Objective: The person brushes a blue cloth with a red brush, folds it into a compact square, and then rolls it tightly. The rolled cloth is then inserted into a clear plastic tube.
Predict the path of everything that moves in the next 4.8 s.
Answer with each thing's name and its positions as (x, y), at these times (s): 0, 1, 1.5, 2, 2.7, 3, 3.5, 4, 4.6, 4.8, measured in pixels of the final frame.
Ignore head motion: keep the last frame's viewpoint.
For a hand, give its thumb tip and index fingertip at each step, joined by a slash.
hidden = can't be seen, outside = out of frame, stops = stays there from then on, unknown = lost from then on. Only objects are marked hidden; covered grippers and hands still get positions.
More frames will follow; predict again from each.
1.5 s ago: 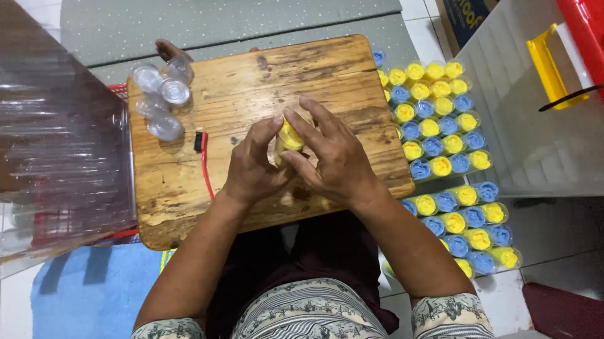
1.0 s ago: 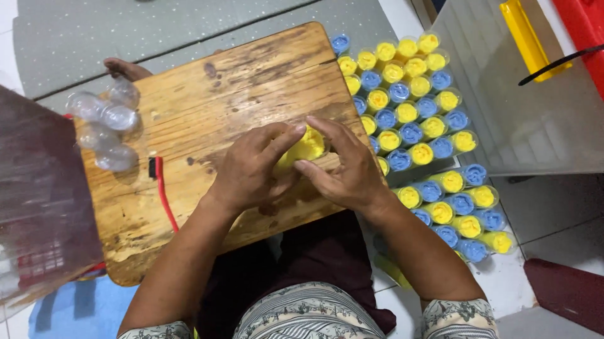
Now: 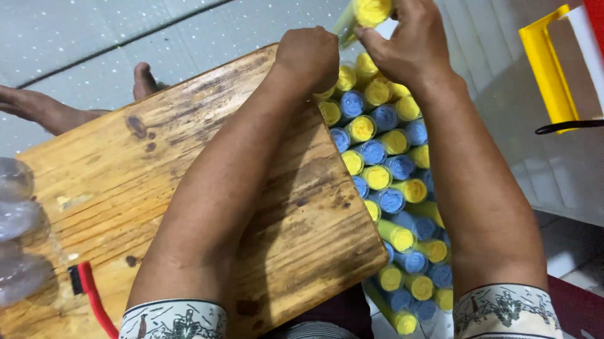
clear tube with rolled yellow cloth: (364, 16) (331, 40) (332, 45) (334, 45) (333, 41) (332, 40) (331, 39) (333, 41) (251, 115) (251, 115)
left hand: (319, 63)/(317, 60) (316, 69)/(310, 65) (317, 66)/(308, 65) (319, 64)/(314, 61) (322, 64)/(312, 59) (320, 63)/(313, 60) (321, 64)/(313, 60) (331, 53)/(322, 51) (257, 168)/(240, 149) outside
right hand: (363, 30)/(377, 3) (328, 59)/(331, 21) (324, 58)/(331, 28) (328, 60)/(332, 27) (327, 60)/(331, 25) (329, 61)/(331, 28) (326, 58)/(329, 29) (330, 58)/(331, 25) (245, 127)/(218, 93) (132, 275)/(90, 261)

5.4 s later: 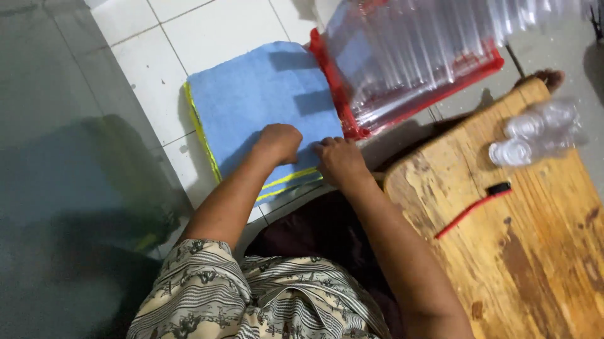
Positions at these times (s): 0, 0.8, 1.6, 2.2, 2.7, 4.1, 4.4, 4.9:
blue square cloth: (260, 105) (292, 76) outside (547, 321) (560, 328) stops
red brush with black bristles: (470, 208) (470, 208) (470, 208) (470, 208) (556, 227) outside (483, 325) outside
left hand: (289, 157)/(287, 149) (275, 100)/(289, 81) outside outside (546, 265)/(554, 250) (486, 316)/(492, 314) (481, 299)/(493, 296) (475, 298)/(494, 293)
right hand: (321, 164)/(315, 150) (342, 115)/(344, 99) outside outside outside outside outside outside

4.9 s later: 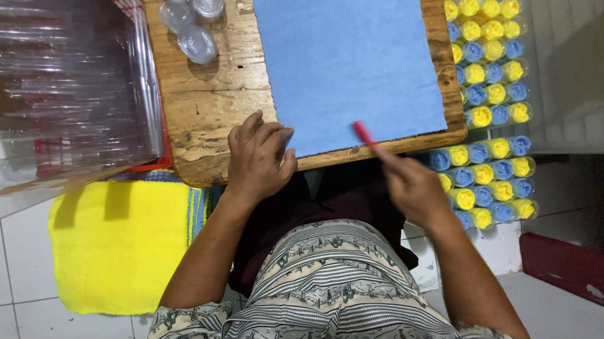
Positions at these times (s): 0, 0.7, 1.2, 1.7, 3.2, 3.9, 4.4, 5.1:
red brush with black bristles: (370, 142) (307, 141) (448, 117) (314, 140) (454, 102) (398, 105) (336, 109) (449, 82)
left hand: (292, 151)/(291, 132) (293, 152)/(290, 142) (291, 150)/(290, 139) (298, 150)/(292, 135) (295, 148)/(289, 127) (295, 140)/(287, 119) (296, 144)/(291, 110) (291, 129)/(290, 113)
right hand: (389, 172)/(374, 150) (329, 165)/(313, 150) (454, 149)/(452, 126) (335, 164)/(319, 149) (457, 134)/(457, 108) (413, 140)/(399, 116) (358, 141)/(342, 120) (454, 122)/(451, 95)

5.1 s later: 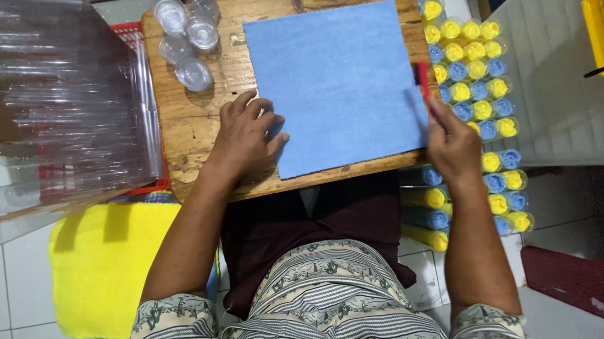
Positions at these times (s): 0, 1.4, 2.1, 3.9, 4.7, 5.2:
red brush with black bristles: (425, 87) (329, 99) (299, 106) (344, 74) (424, 63) (330, 82)
left hand: (281, 137)/(280, 122) (289, 138)/(278, 112) (289, 134)/(278, 109) (298, 233)/(300, 229) (291, 136)/(279, 106) (284, 120)/(276, 101)
right hand: (435, 125)/(431, 99) (351, 129)/(339, 123) (320, 129)/(306, 114) (365, 110)/(354, 86) (427, 104)/(420, 80) (355, 115)/(337, 95)

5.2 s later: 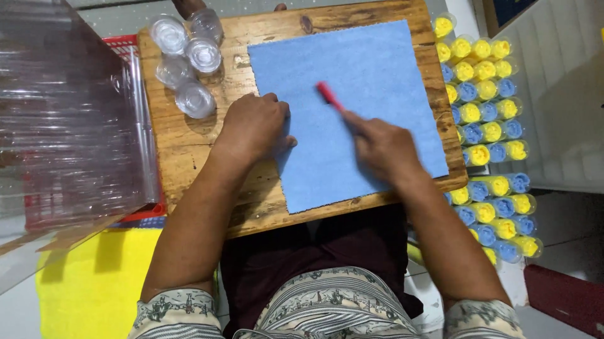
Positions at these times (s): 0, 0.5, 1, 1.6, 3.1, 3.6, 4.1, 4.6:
red brush with black bristles: (335, 102) (335, 86) (405, 80) (303, 82) (307, 69) (417, 48) (378, 82) (307, 192)
left hand: (288, 138)/(280, 118) (295, 131)/(286, 109) (292, 129)/(285, 98) (294, 118)/(285, 94) (295, 108)/(274, 64) (300, 108)/(270, 68) (302, 144)/(293, 118) (310, 236)/(296, 207)
right hand: (360, 135)/(342, 115) (359, 123)/(348, 104) (419, 114)/(406, 94) (332, 112)/(313, 94) (335, 102)/(319, 81) (428, 77)/(416, 59) (394, 110)/(390, 90) (342, 186)/(320, 186)

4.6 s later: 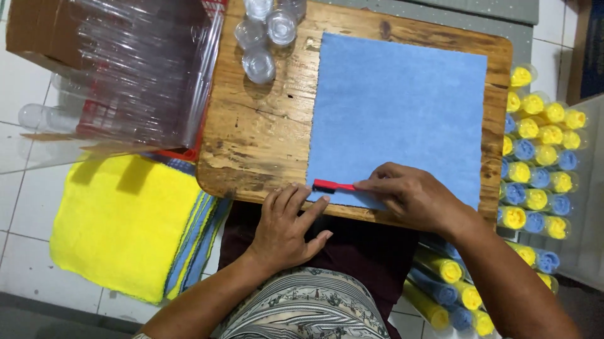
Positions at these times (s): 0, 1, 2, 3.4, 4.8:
red brush with black bristles: (343, 186) (350, 45) (372, 21) (386, 185) (411, 100)
left hand: (330, 230)/(328, 197) (336, 235)/(331, 198) (346, 230)/(345, 194) (375, 233)/(377, 194) (387, 236)/(396, 205)
right hand: (381, 194)/(359, 186) (382, 65)/(371, 55) (402, 45)/(394, 34) (430, 185)/(404, 178) (444, 106)/(434, 105)

